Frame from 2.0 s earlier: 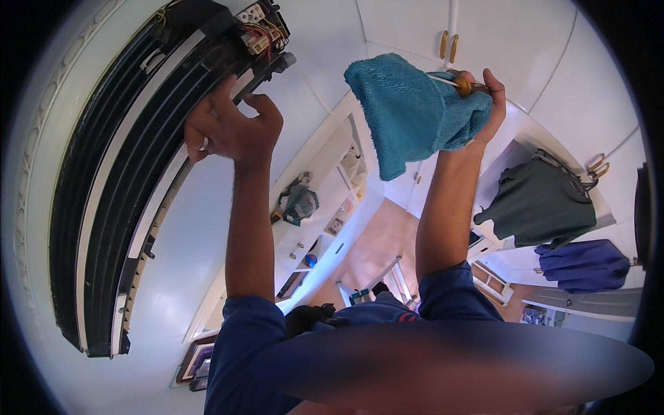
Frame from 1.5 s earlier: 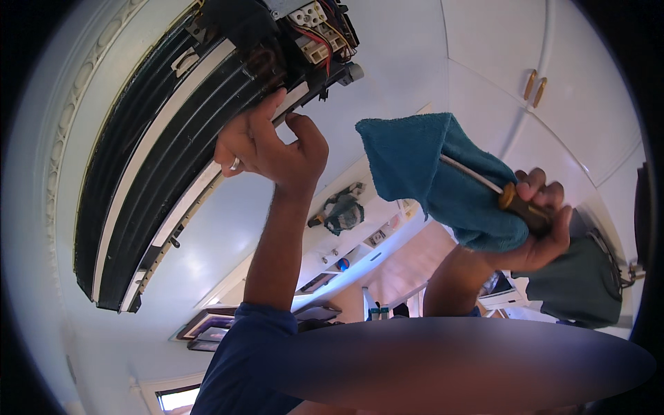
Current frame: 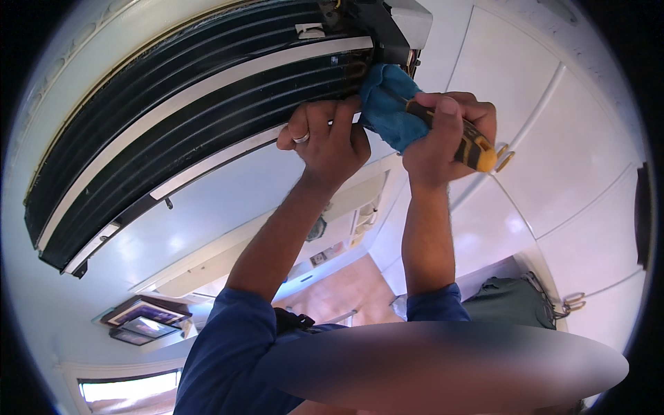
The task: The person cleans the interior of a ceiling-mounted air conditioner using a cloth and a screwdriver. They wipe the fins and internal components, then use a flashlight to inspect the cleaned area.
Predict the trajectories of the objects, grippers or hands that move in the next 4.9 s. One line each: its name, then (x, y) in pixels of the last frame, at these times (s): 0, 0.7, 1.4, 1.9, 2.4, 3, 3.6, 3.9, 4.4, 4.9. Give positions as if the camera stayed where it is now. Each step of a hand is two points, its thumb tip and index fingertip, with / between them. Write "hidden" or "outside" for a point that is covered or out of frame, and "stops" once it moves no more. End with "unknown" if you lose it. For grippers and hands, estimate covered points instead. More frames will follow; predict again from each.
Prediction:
teal cloth: (390, 106) (380, 98) (380, 96) (403, 97) (412, 90) (451, 104) (404, 299) (330, 300) (212, 310) (108, 258)
yellow and black screwdriver: (441, 127) (439, 119) (450, 81) (480, 77) (481, 33) (538, 105) (449, 288) (415, 307) (352, 314) (353, 214)
left hand: (344, 129)/(356, 104) (351, 130)/(355, 104) (350, 133)/(353, 109) (348, 130)/(352, 109) (344, 131)/(349, 111) (346, 131)/(349, 110) (371, 278)/(363, 257) (280, 279)/(275, 275) (225, 302)/(209, 297) (89, 223)/(65, 220)
right hand: (443, 92)/(443, 104) (433, 77)/(434, 95) (434, 54)/(435, 78) (456, 56)/(451, 68) (448, 12)/(449, 29) (519, 79)/(516, 89) (486, 284)/(472, 289) (422, 294)/(410, 300) (339, 316)/(353, 312) (344, 218)/(359, 215)

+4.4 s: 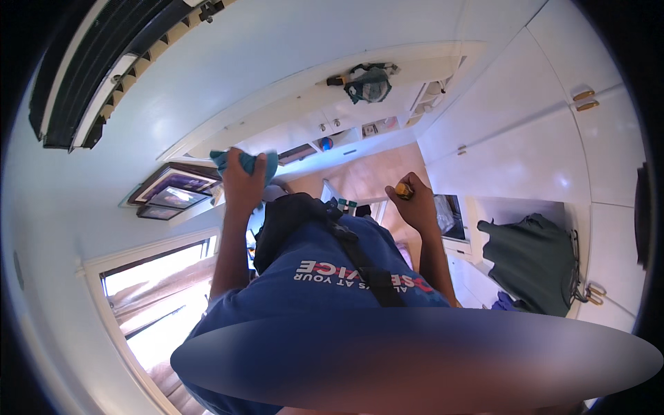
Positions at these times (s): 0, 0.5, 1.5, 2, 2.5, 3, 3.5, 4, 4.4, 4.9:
teal cloth: (247, 164) (110, 87) (248, 2) outside outside outside outside outside outside outside
yellow and black screwdriver: (404, 191) (421, 86) (423, 81) (424, 82) (427, 79) (426, 77) (425, 78) (424, 81) stops
left hand: (262, 155)/(245, 150) (89, 50)/(60, 65) outside outside outside outside outside outside outside outside
right hand: (389, 189)/(405, 189) (410, 87)/(427, 89) (418, 71)/(431, 78) (419, 70)/(433, 77) (420, 69)/(433, 76) (419, 70)/(433, 76) (420, 69)/(433, 76) (419, 70)/(432, 77) stops

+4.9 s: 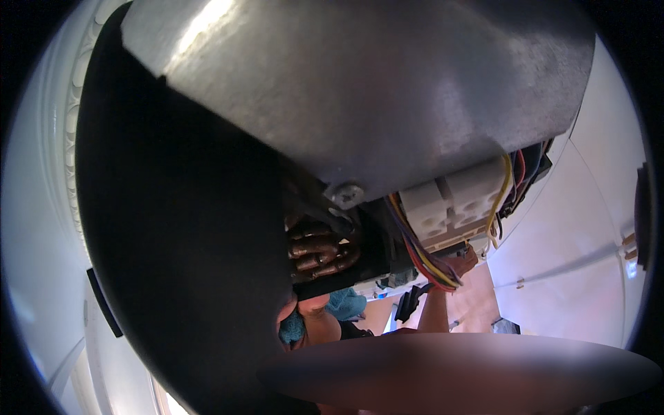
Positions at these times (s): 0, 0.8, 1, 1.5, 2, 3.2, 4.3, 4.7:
teal cloth: (330, 309) (313, 320) (307, 311) (299, 309) (380, 259) outside (291, 312) (326, 332)
left hand: (323, 285)/(288, 284) (331, 275)/(301, 271) (329, 269)/(301, 271) (340, 271)/(313, 265) (406, 240)/(419, 226) (334, 398)/(330, 401) (283, 286)/(281, 286) (313, 342)/(321, 342)
right hand: (454, 241)/(468, 246) (455, 239)/(470, 242) (455, 237)/(471, 240) (452, 270)/(461, 266) (429, 386)/(434, 384) (436, 372)/(442, 365) (330, 294)/(326, 280) (332, 287)/(325, 270)

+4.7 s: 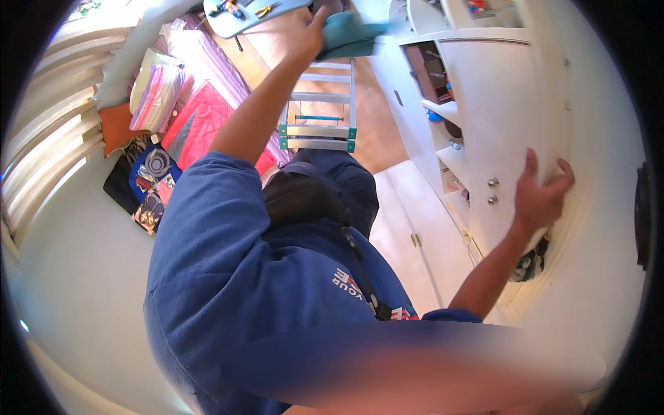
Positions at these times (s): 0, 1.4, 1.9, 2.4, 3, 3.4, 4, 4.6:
teal cloth: (351, 35) (304, 119) (303, 114) (306, 111) (267, 199) (256, 145) (242, 46) (253, 17)
aluminium stepladder with green caps: (320, 109) (307, 118) (314, 141) (315, 153) (316, 151) (321, 137) (315, 98) (324, 99)
left hand: (322, 20)/(317, 26) (302, 118)/(296, 121) (300, 116)/(295, 117) (303, 110)/(295, 109) (261, 197)/(265, 199) (269, 193)/(269, 197) (241, 39)/(232, 35) (257, 3)/outside

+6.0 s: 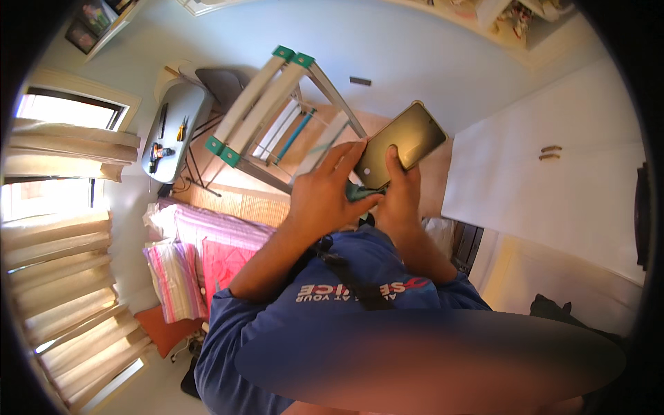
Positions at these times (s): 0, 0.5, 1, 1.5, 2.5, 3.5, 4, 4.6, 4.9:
teal cloth: (362, 193) (275, 136) (270, 130) (289, 134) (277, 152) hidden hidden hidden hidden
aluminium stepladder with green caps: (290, 124) (347, 143) (351, 153) (400, 144) hidden hidden hidden hidden hidden
smartphone in a yellowish clear case: (400, 144) (521, 203) (555, 291) (597, 240) (419, 18) hidden hidden hidden hidden
left hand: (363, 189)/(347, 144) (282, 119)/(261, 94) (284, 96)/(277, 74) (309, 98)/(300, 70) (283, 116)/(262, 134) unknown
right hand: (389, 150)/(378, 140) (514, 231)/(510, 189) (519, 378)/(568, 279) (558, 331)/(607, 203) (404, 38)/(437, 15) unknown

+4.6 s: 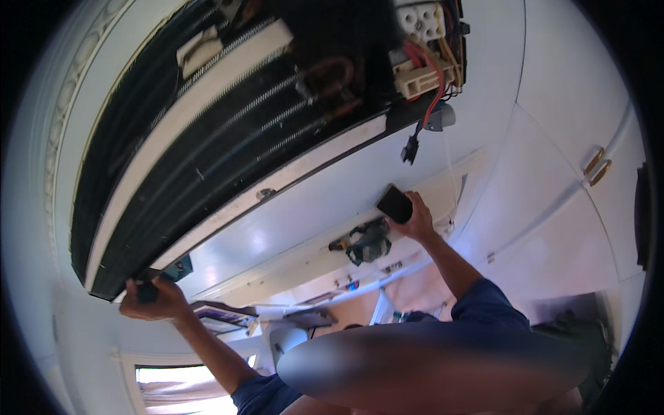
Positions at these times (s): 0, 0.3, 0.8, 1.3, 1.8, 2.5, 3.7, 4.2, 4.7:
teal cloth: (164, 278) (162, 283) (164, 283) (163, 288) (161, 291) (160, 290) (161, 289) (168, 287) (172, 282)
smartphone in a yellowish clear case: (394, 203) (384, 253) (436, 205) (431, 204) (416, 197) (439, 204) (440, 178) (465, 143) (481, 249)
right hand: (389, 220)/(404, 193) (377, 268)/(409, 221) (427, 236)/(494, 146) (409, 222)/(498, 136) (404, 205)/(493, 119) (385, 208)/(521, 106) (425, 247)/(494, 120) (410, 254)/(483, 107) (396, 298)/(488, 165)

